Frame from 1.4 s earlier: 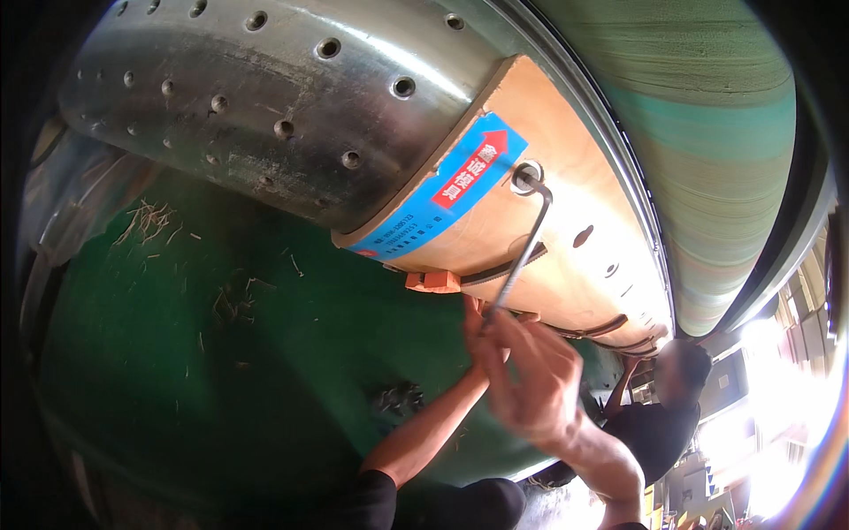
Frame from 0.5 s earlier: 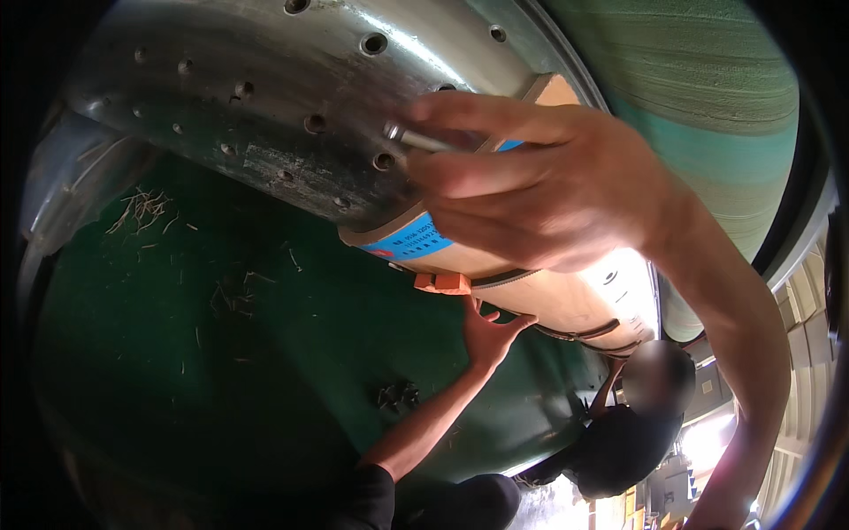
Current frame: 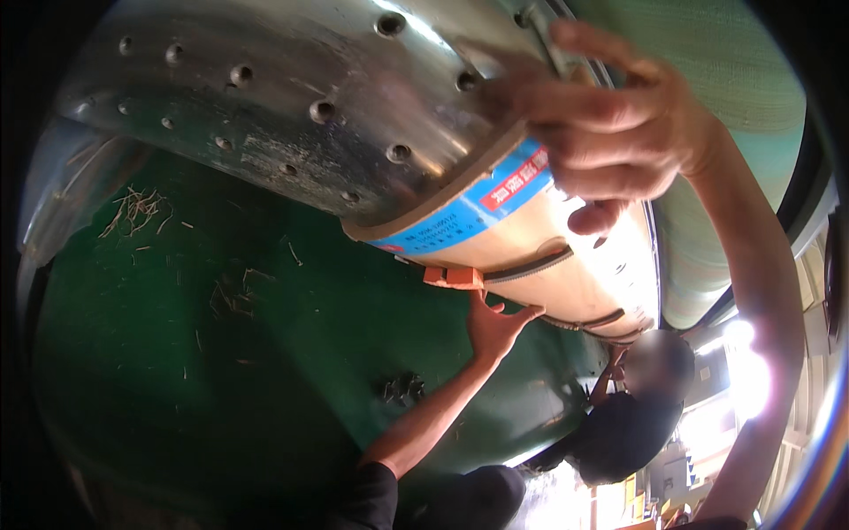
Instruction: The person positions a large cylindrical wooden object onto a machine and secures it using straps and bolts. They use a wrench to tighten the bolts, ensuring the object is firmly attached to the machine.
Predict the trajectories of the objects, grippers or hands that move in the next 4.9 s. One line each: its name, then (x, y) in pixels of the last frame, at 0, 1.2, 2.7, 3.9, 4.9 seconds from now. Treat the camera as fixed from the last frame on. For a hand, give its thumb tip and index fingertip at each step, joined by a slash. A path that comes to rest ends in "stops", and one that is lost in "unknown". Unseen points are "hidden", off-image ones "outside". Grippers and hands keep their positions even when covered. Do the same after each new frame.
L-shaped metal hex key: (553, 56) (616, 144) (601, 204) (604, 186) (599, 157)
left hand: (540, 306)/(491, 270) (537, 307)/(495, 269) (532, 307)/(488, 270) (536, 307)/(491, 273) (548, 340)/(542, 334)
right hand: (570, 207)/(579, 153) (614, 193)/(626, 148) (626, 222)/(612, 199) (612, 193)/(656, 172) (564, 188)/(583, 175)

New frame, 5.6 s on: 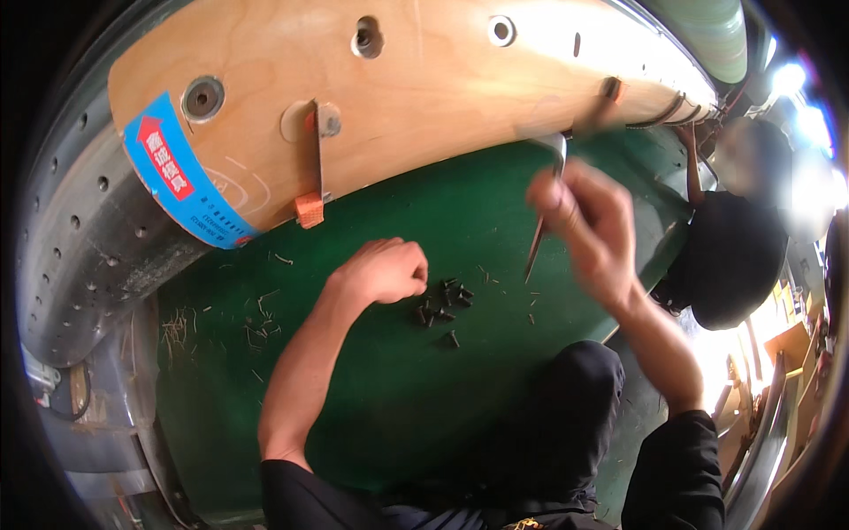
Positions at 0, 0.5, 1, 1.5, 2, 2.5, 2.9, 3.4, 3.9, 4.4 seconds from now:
L-shaped metal hex key: (547, 205) (512, 263) (518, 239) (555, 243) (577, 230) (595, 222) (623, 219) (631, 178) (692, 117) (690, 100)
dark socket-head bolt: hidden hidden hidden (506, 216) (542, 214) (561, 203) (589, 200) (611, 153) (669, 90) (661, 82)
left hand: (421, 286)/(419, 279) (414, 315)/(403, 302) (441, 292)/(434, 290) (498, 208)/(500, 210) (529, 207)/(530, 210) (553, 198)/(551, 200) (570, 192)/(570, 199) (621, 164)/(607, 152) (623, 191)/(610, 165) (624, 185)/(612, 154)
right hand: (536, 194)/(532, 206) (518, 263)/(514, 263) (530, 238)/(523, 237) (572, 243)/(556, 239) (595, 235)/(583, 229) (608, 229)/(600, 224) (628, 227)/(623, 217) (641, 182)/(632, 176) (699, 121)/(690, 114) (693, 98)/(685, 100)

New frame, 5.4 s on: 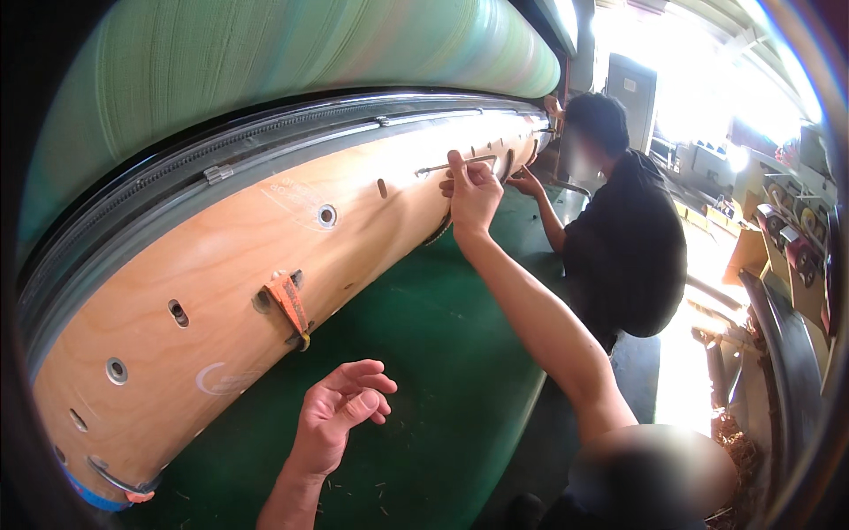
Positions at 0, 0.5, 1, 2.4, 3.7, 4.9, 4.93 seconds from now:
left hand: (373, 396)/(379, 368) (378, 400)/(389, 380) (379, 395)/(389, 380) (400, 394)/(410, 383) (411, 398)/(422, 387) (410, 397)/(416, 389) (409, 398)/(416, 389)
right hand: (454, 156)/(454, 167) (453, 160)/(449, 169) (454, 160)/(451, 172) (486, 185)/(510, 183) (493, 167)/(513, 183) (484, 175)/(505, 186) (482, 180)/(506, 179)

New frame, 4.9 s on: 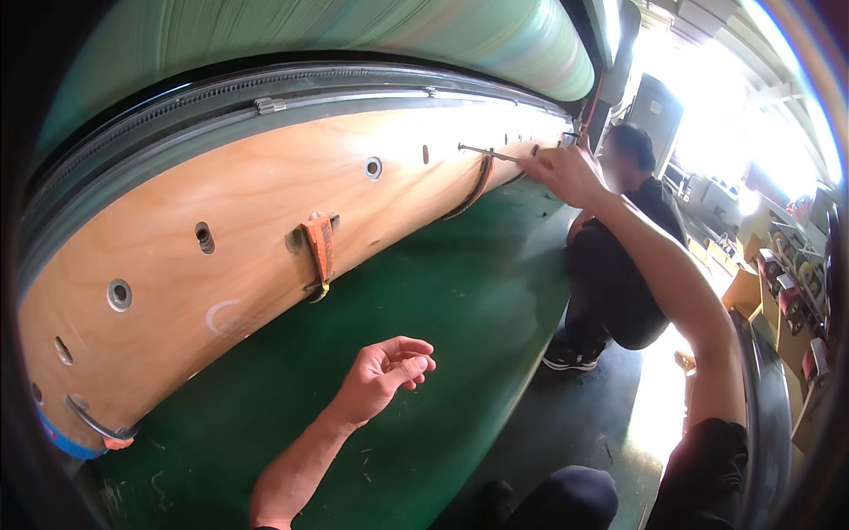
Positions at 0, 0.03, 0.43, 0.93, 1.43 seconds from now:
right hand: (530, 161)/(546, 176) (527, 165)/(547, 169) (532, 161)/(555, 176) (529, 184)/(546, 164) (518, 171)/(542, 164)

